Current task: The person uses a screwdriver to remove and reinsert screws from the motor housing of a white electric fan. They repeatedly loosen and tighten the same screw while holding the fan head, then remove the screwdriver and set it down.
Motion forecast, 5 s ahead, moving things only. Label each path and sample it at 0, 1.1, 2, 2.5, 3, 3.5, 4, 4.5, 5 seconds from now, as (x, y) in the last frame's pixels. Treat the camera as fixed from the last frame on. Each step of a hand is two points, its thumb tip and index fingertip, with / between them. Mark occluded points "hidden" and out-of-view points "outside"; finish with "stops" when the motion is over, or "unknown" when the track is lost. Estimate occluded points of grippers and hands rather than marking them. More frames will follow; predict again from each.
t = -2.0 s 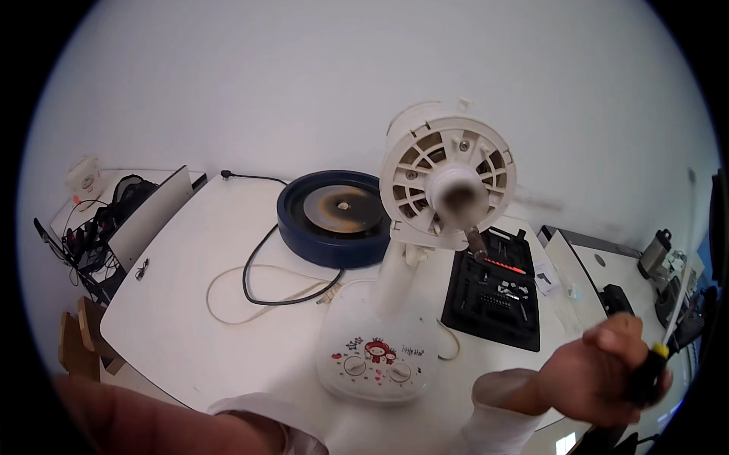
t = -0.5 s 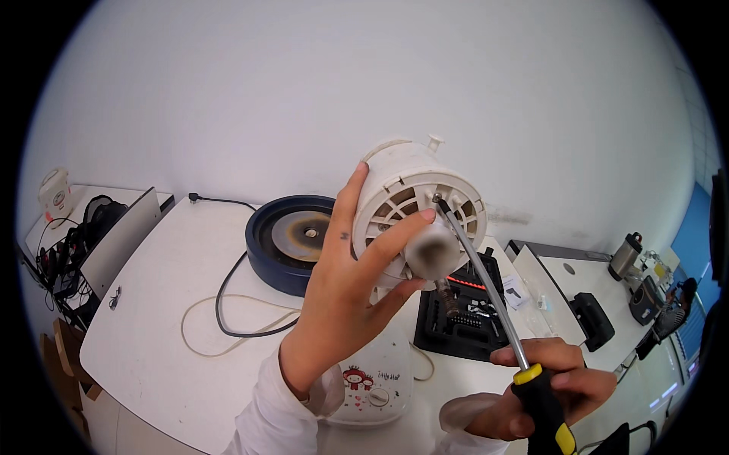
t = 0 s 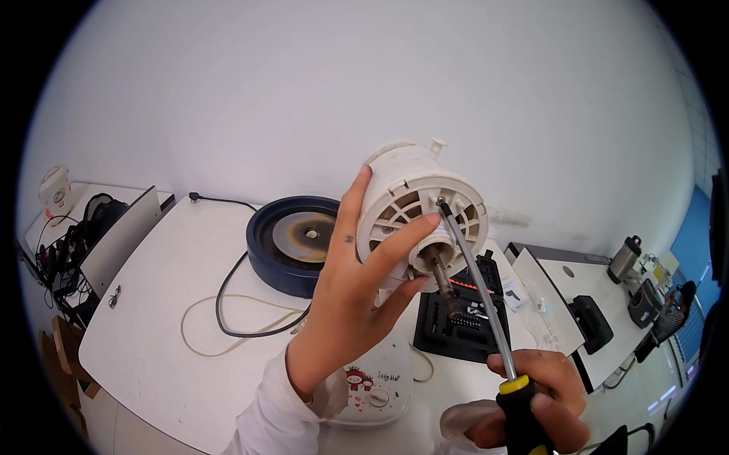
black and yellow screwdriver: (514, 383) (508, 382) (521, 379) (526, 369) (520, 371) (521, 366) (511, 343) (530, 363) (510, 350)
white electric fan: (399, 267) (394, 268) (389, 271) (381, 273) (382, 271) (388, 273) (381, 281) stops
small metal screw: (440, 201) (432, 201) (433, 204) (420, 202) (421, 204) (433, 201) (433, 201) (441, 197) (419, 201)
left hand: (408, 281)/(439, 219) (394, 282)/(428, 221) (409, 274)/(382, 188) (407, 273)/(378, 188) (404, 273)/(375, 189) (414, 276)/(386, 190) (525, 408)/(566, 381) (541, 394)/(564, 374) (559, 420)/(587, 391)
right hand: (458, 427)/(536, 403) (460, 415)/(538, 395) (474, 429)/(562, 392) (497, 411)/(591, 406) (491, 415)/(568, 420) (485, 418)/(550, 419) (535, 406)/(551, 418) outside outside

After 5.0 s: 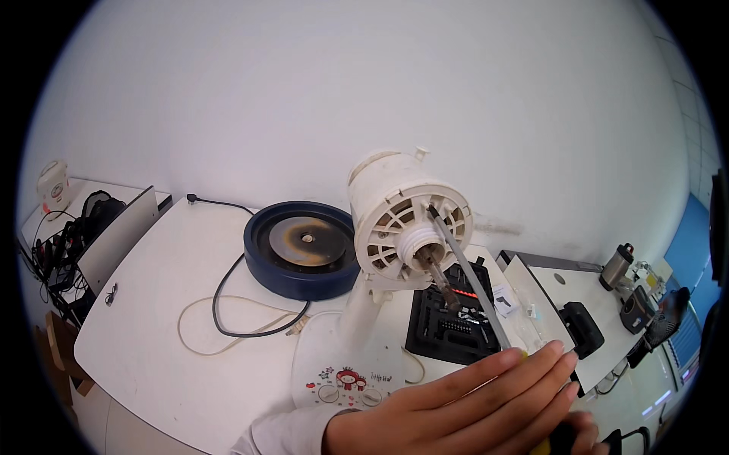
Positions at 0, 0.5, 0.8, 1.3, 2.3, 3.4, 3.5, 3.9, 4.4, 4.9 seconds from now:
black and yellow screwdriver: (506, 346) (537, 344) (515, 328) (523, 340) (553, 329) (544, 345) (529, 347) (522, 357) (516, 360) (515, 361)
white electric fan: (378, 280) (378, 280) (378, 280) (378, 280) (388, 280) (401, 279) (391, 277) (391, 280) (385, 279) (385, 279)
small metal screw: (429, 207) (447, 211) (437, 199) (441, 208) (438, 206) (447, 209) (432, 204) (435, 209) stops
left hand: (551, 413)/(577, 385) (546, 422)/(587, 388) (534, 385)/(555, 373) (540, 399)/(569, 389) (408, 256)/(365, 174) (404, 244)/(379, 176) (399, 243)/(372, 175) (393, 245)/(359, 173) (538, 444)/(584, 396) (537, 441)/(569, 423)
right hand: outside outside/(616, 442) outside outside/(615, 454) unknown

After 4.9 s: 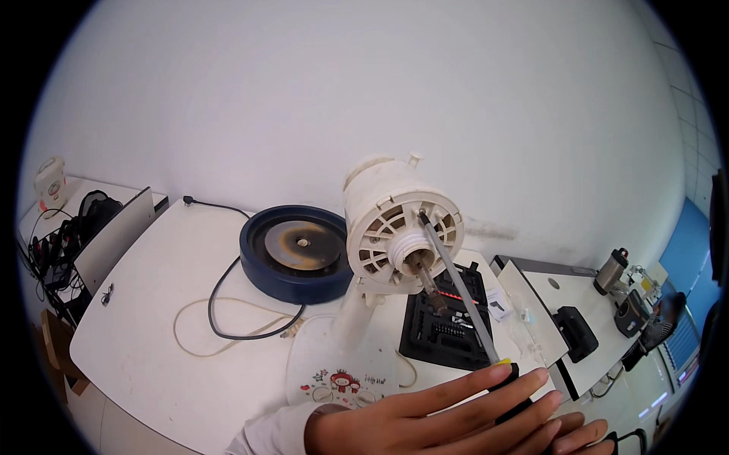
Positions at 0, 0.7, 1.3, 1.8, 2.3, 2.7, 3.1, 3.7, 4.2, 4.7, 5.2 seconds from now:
black and yellow screwdriver: (500, 363) (504, 362) (501, 362) (496, 364) (500, 351) (487, 374) (507, 359) (506, 362) (504, 364) (505, 380) (538, 348)
small metal screw: (421, 215) (429, 216) (415, 213) (413, 211) (416, 213) (409, 213) (413, 214) (423, 215) (423, 215) (424, 223) (449, 281)
left hand: (524, 441)/(555, 423) (517, 440)/(549, 439) (512, 430)/(554, 407) (494, 406)/(532, 401) (524, 414)/(559, 397) (495, 399)/(536, 394) (515, 398)/(545, 390) (516, 391)/(545, 379) (514, 405)/(549, 381) (516, 414)/(545, 399) (486, 349)/(518, 344)

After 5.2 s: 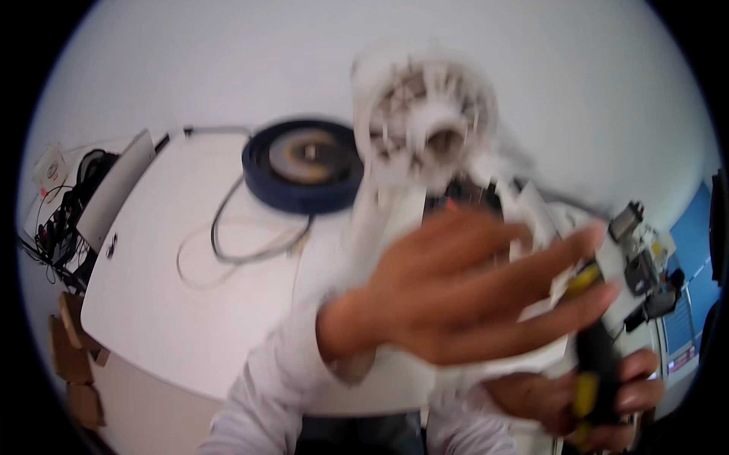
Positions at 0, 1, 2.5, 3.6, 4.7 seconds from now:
black and yellow screwdriver: (584, 279) (666, 386) hidden (644, 374) hidden
small metal screw: (425, 173) (390, 268) stops
left hand: (525, 272)/(572, 268) (447, 356)/(471, 343) (464, 300)/(464, 295) (451, 285)/(453, 284) (451, 283)/(450, 281)

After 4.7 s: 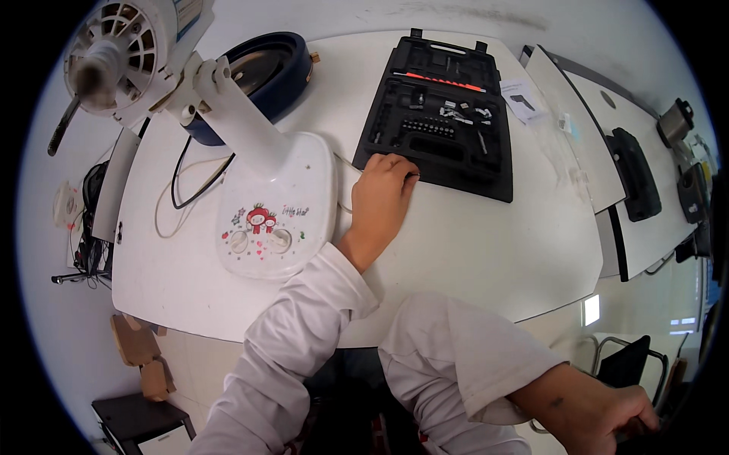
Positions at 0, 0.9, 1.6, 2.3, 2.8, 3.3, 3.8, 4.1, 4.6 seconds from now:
black and yellow screwdriver: hidden hidden hidden hidden hidden hidden (142, 263) (62, 171) (104, 214)
white electric fan: (228, 105) (228, 105) (228, 105) (228, 105) (228, 105) (228, 105) (228, 105) (228, 105) (223, 41)
left hand: (414, 177)/(414, 173) (412, 177)/(413, 175) (411, 182)/(416, 176) (408, 188)/(419, 178) (421, 197)/(425, 179) (430, 196)/(428, 168) (344, 298)/(346, 240) (111, 189)/(77, 155) (137, 120)/(86, 105)

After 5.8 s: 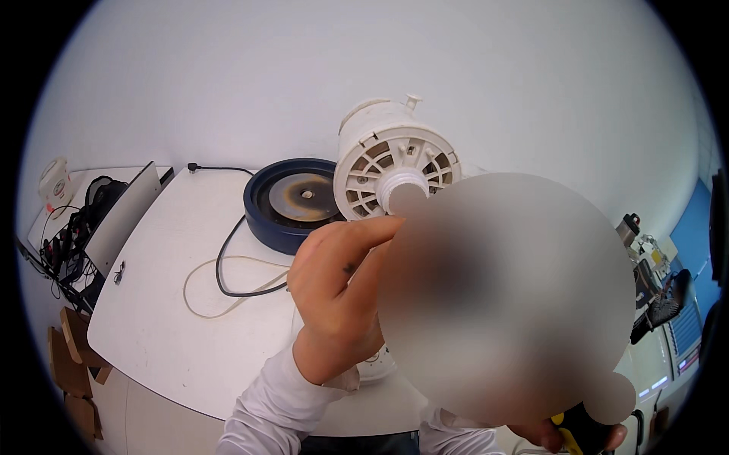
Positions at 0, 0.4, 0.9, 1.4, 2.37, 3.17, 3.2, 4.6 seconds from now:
black and yellow screwdriver: (583, 425) (576, 423) (526, 325) (519, 322) (536, 305) (529, 309) (529, 311) (516, 316)
white electric fan: (371, 209) (371, 210) (373, 210) (372, 212) (372, 212) (369, 211) (369, 211) (366, 236)
left hand: (410, 252)/(408, 238) (413, 252)/(411, 238) (418, 251)/(413, 237) (416, 253)/(414, 237) (425, 257)/(423, 240) (428, 258)/(429, 240) (427, 257)/(429, 240) (513, 371)/(552, 352)
right hand: outside outside (529, 452)/outside (517, 442)/outside (571, 421)/(630, 422) (542, 437)/outside (540, 440)/(577, 454) outside

